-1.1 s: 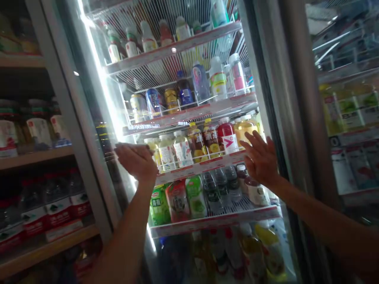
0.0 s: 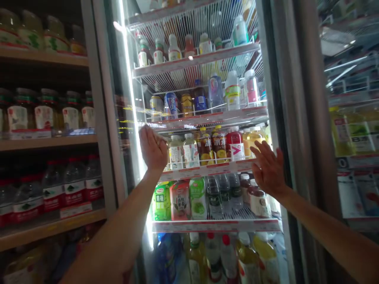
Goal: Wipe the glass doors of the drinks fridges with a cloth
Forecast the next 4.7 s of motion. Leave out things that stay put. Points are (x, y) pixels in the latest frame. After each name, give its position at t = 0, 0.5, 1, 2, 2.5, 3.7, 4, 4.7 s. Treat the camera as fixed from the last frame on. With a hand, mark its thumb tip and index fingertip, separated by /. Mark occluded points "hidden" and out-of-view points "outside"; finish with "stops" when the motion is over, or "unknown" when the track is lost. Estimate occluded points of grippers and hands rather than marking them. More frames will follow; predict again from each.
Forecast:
small beige wiping cloth: (152, 140) (131, 157) (137, 172) (199, 158) (271, 142) (209, 181) (271, 178) (233, 195)
left hand: (168, 139)/(157, 125) (152, 158)/(142, 144) (160, 174)/(148, 160) (200, 181)/(187, 160) (189, 184)/(172, 163) (194, 196)/(180, 178) (196, 199)/(182, 181) (195, 204)/(185, 185)
right hand: (251, 161)/(248, 144) (232, 158)/(229, 142) (234, 157)/(230, 142) (197, 175)/(192, 161) (257, 152)/(255, 143) (215, 198)/(208, 185) (256, 193)/(258, 176) (236, 211)/(230, 196)

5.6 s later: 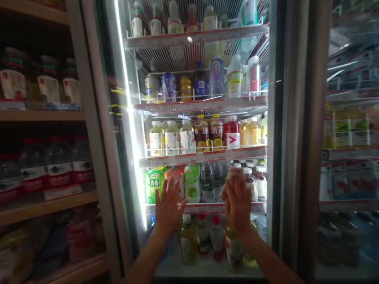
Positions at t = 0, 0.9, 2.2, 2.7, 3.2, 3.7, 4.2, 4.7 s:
small beige wiping cloth: (233, 181) (154, 194) (212, 192) (235, 199) (263, 187) (243, 172) (263, 158) (273, 147)
left hand: (184, 199)/(178, 182) (128, 216)/(124, 200) (184, 206)/(175, 189) (207, 205)/(204, 188) (208, 199)/(206, 183) (202, 184)/(196, 167) (199, 186)/(196, 169) (200, 187)/(196, 170)
right hand: (226, 199)/(224, 186) (162, 208)/(147, 200) (214, 212)/(206, 202) (237, 210)/(230, 197) (259, 195)/(261, 181) (241, 185)/(236, 173) (247, 172)/(246, 159) (252, 164)/(253, 150)

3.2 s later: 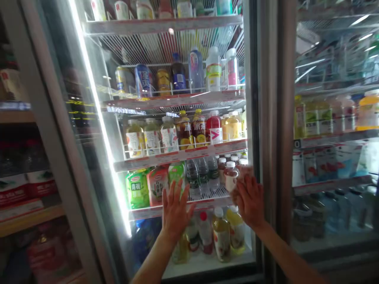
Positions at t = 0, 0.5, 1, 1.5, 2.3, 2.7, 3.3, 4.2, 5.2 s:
small beige wiping cloth: (243, 178) (224, 165) (242, 151) (250, 139) (223, 146) (193, 153) (219, 141) (181, 140) (134, 154)
left hand: (191, 196)/(188, 181) (184, 182)/(176, 165) (181, 184)/(176, 167) (182, 185)/(175, 169) (178, 170)/(167, 152) (179, 170)/(167, 152) (178, 171)/(167, 153) (184, 157)/(184, 140) (150, 163)/(141, 147)
right hand: (240, 186)/(241, 173) (222, 179)/(217, 168) (227, 166)/(226, 153) (232, 157)/(232, 143) (221, 160)/(221, 145) (202, 166)/(195, 152) (213, 159)/(213, 143) (230, 159)/(232, 143) (229, 159)/(232, 144)

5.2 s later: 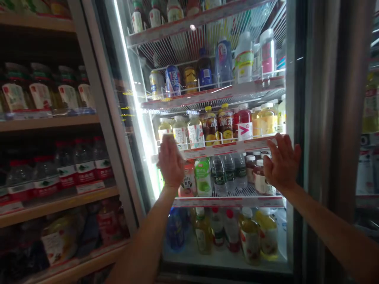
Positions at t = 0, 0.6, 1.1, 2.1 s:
small beige wiping cloth: (169, 148) (146, 148) (165, 138) (199, 109)
left hand: (182, 157)/(175, 142) (166, 150)/(153, 136) (184, 147)/(175, 131) (213, 125)/(213, 104)

